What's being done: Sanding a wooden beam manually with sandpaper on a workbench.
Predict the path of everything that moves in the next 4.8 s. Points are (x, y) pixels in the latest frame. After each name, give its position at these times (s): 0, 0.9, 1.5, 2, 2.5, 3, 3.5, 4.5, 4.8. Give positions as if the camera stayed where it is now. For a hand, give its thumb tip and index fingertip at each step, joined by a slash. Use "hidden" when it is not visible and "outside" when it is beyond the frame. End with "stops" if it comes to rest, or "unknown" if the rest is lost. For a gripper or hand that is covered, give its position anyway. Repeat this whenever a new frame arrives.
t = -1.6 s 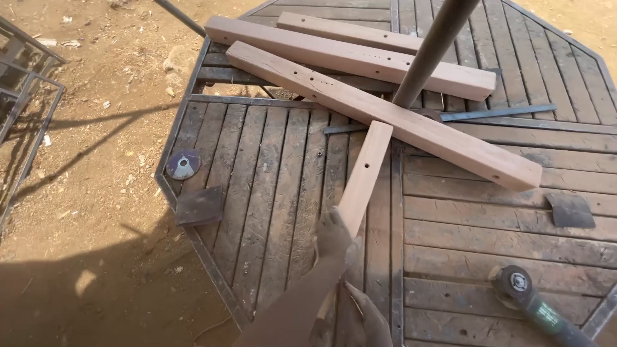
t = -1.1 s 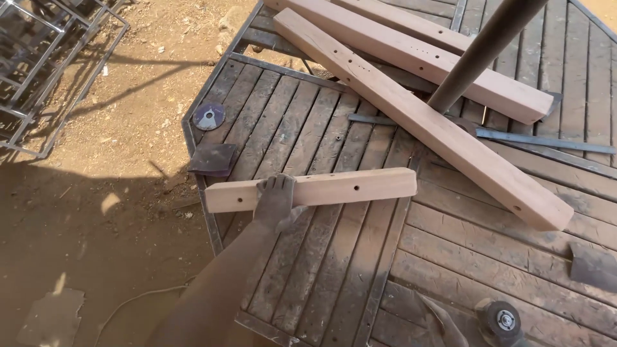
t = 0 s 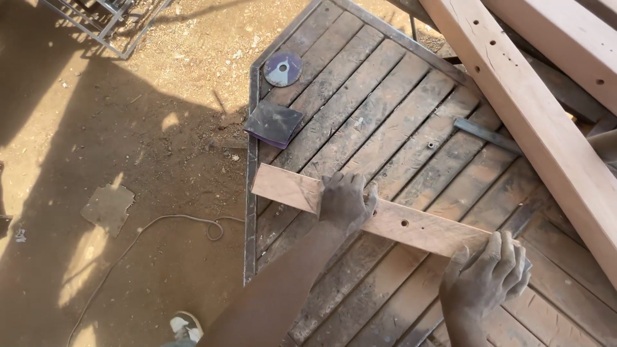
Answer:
short wooden beam with drilled holes: (388, 220) (387, 198) (379, 217) (380, 212) stops
small dark sandpaper piece: (523, 263) hidden hidden (433, 237) (463, 255) (503, 294) (493, 304) (448, 238) (471, 248)
left hand: (374, 188)/(362, 183) (376, 169)/(364, 172) (365, 202)/(352, 190) (353, 172)/(338, 174) (344, 168)/(335, 170) (344, 167)/(335, 173) stops
right hand: (466, 244)/(497, 230) (477, 217)/(495, 198) (471, 285)/(493, 265) (401, 239)/(406, 220) (419, 246)/(429, 230) (458, 287)/(456, 261) (455, 285)/(459, 262) (430, 245)/(442, 229) (447, 252)/(459, 233)

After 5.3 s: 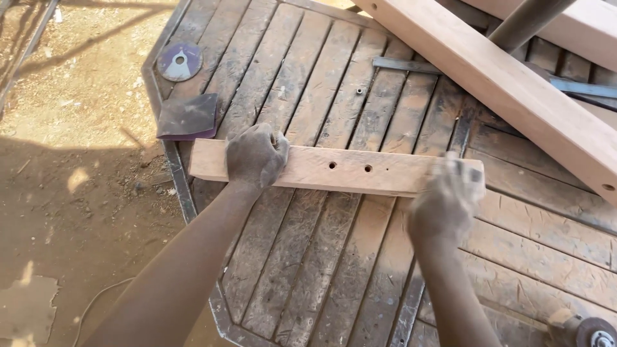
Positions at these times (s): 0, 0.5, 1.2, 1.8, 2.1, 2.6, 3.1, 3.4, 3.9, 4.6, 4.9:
short wooden beam with drilled holes: (335, 170) (331, 171) (337, 170) (335, 167) (334, 169) (338, 170) (336, 177) (329, 172) (380, 173) (395, 173) (384, 171)
small dark sandpaper piece: (469, 175) (487, 199) (423, 185) (483, 197) (438, 188) (460, 170) (406, 167) (420, 169) (450, 172) (262, 165) (385, 173)
left hand: (276, 137)/(267, 150) (279, 138)/(269, 149) (285, 139)/(274, 150) (282, 137)/(271, 147) (284, 136)/(275, 147) (284, 138)/(275, 147) (272, 172)/(256, 150) (223, 193)/(201, 138) (269, 206)/(257, 153) (280, 198)/(273, 165) (282, 205)/(268, 166)
right hand: (420, 186)/(422, 160) (435, 200)/(435, 175) (417, 202)/(417, 179) (434, 207)/(439, 183) (417, 206)/(412, 180) (430, 190)/(420, 160) (389, 187)/(377, 156) (391, 183)/(402, 151) (403, 175)/(410, 154) (256, 187)/(259, 164) (330, 193)/(332, 175)

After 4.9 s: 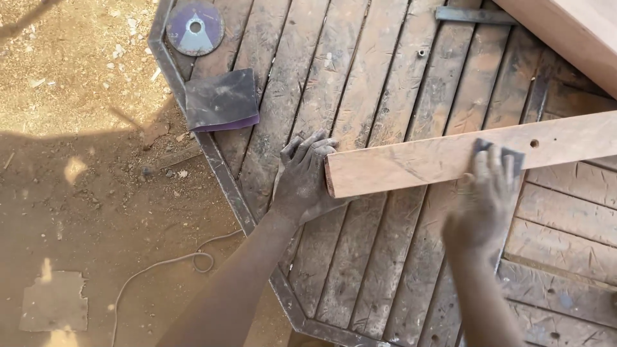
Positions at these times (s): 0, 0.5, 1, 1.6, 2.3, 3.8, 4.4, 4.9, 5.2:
short wooden beam with drilled holes: (490, 152) (500, 148) (498, 151) (495, 155) (491, 148) (512, 228) (509, 222) (508, 204) (525, 205)
small dark sandpaper piece: (498, 157) (359, 186) (470, 169) (356, 183) (355, 188) (485, 328) (468, 329) (494, 288) (484, 306)
left hand: (355, 195)/(334, 153) (332, 169)/(339, 148) (350, 183)/(334, 146) (344, 183)/(337, 147) (343, 173)/(330, 147) (461, 268)/(443, 257) (455, 271)/(445, 246) (458, 260)/(451, 238) (468, 261)/(462, 238)
right hand: (420, 180)/(422, 160) (364, 205)/(361, 186) (444, 194)/(467, 157) (375, 217)/(348, 186) (351, 224)/(338, 190) (477, 326)/(501, 311) (466, 312)/(488, 307) (484, 273)/(497, 272) (475, 296)/(488, 292)

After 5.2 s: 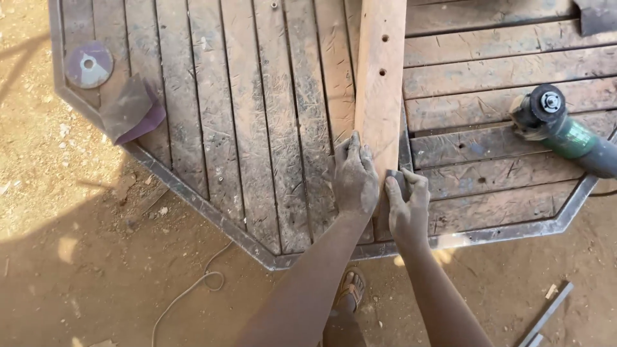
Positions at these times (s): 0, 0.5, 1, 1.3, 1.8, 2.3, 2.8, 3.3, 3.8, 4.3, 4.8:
short wooden beam with drilled holes: (380, 87) (385, 82) (370, 85) (375, 82) (375, 81) (375, 74) (377, 78) (374, 102) (378, 74) (380, 73) (379, 87)
small dark sandpaper piece: (398, 184) (400, 133) (384, 109) (394, 187) (391, 152) (392, 114) outside (397, 81) outside outside (382, 37)
left hand: (364, 152)/(356, 138) (360, 156)/(353, 143) (360, 153)/(354, 140) (362, 152)/(355, 138) (356, 156)/(349, 142) (353, 152)/(357, 144) (361, 146)/(354, 130) (369, 171)/(358, 158) (365, 80)/(352, 82) (370, 77)/(351, 74) (367, 85)/(349, 82)
right hand: (387, 179)/(398, 173) (394, 126)/(407, 124) (386, 104)/(404, 99) (382, 175)/(394, 169) (385, 146)/(394, 145) (385, 111)/(401, 106) outside (390, 70)/(414, 63) outside outside (380, 87)/(372, 40)

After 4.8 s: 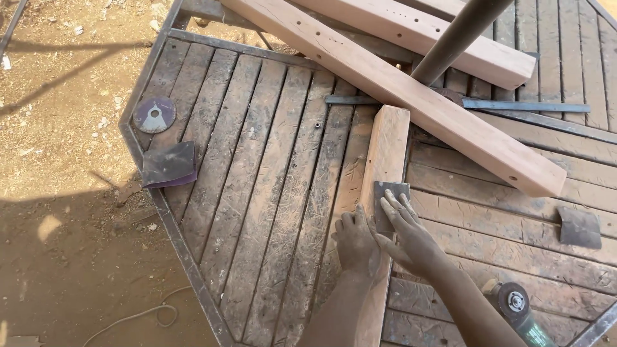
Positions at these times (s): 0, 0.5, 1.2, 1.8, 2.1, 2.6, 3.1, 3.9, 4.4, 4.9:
small dark sandpaper piece: (390, 200) (391, 193) (379, 218) (381, 208) (385, 202) (385, 179) (386, 160) (389, 202) (389, 224) (390, 268)
left hand: (371, 218)/(358, 209) (373, 215)/(361, 209) (364, 223)/(361, 218) (364, 235)/(357, 229) (369, 235)/(357, 232) (365, 233)/(355, 220) (364, 232)/(355, 218) (364, 233)/(357, 221) (365, 242)/(362, 234) (351, 241)/(355, 230)
right hand: (377, 238)/(383, 199) (385, 231)/(378, 205) (394, 255)/(399, 220) (374, 240)/(374, 216) (372, 231)/(367, 204) (390, 190)/(377, 164) (381, 175)/(372, 152) (386, 220)/(371, 197) (378, 250)/(369, 218) (374, 279)/(370, 251)

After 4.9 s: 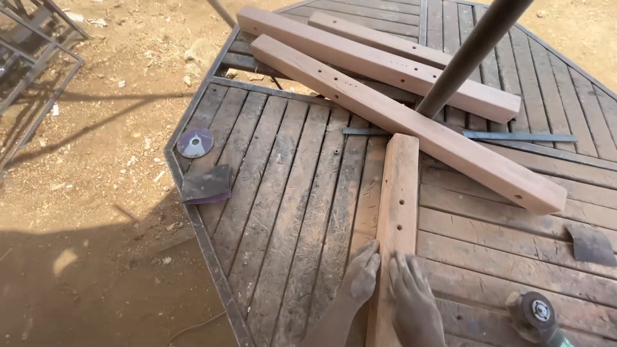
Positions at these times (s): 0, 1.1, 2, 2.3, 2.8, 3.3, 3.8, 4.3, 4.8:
short wooden beam with drilled holes: (396, 233) (390, 221) (386, 217) (388, 220) stops
small dark sandpaper piece: (409, 265) (392, 306) (383, 316) (387, 292) (392, 256) (412, 162) (414, 138) (413, 294) (417, 141)
left hand: (368, 245)/(370, 236) (371, 250)/(375, 233) (366, 247)/(374, 231) (367, 244)/(376, 234) (364, 225)/(377, 232) (370, 194)/(371, 182) (373, 195)/(372, 183) (362, 201)/(372, 181) (369, 196)/(370, 181)
right hand: (394, 278)/(388, 250) (384, 326)/(376, 293) (363, 340)/(364, 310) (368, 320)/(373, 286) (377, 285)/(374, 256) (396, 177)/(398, 157) (385, 150)/(399, 134) (391, 313)/(396, 284) (394, 156)/(397, 140)

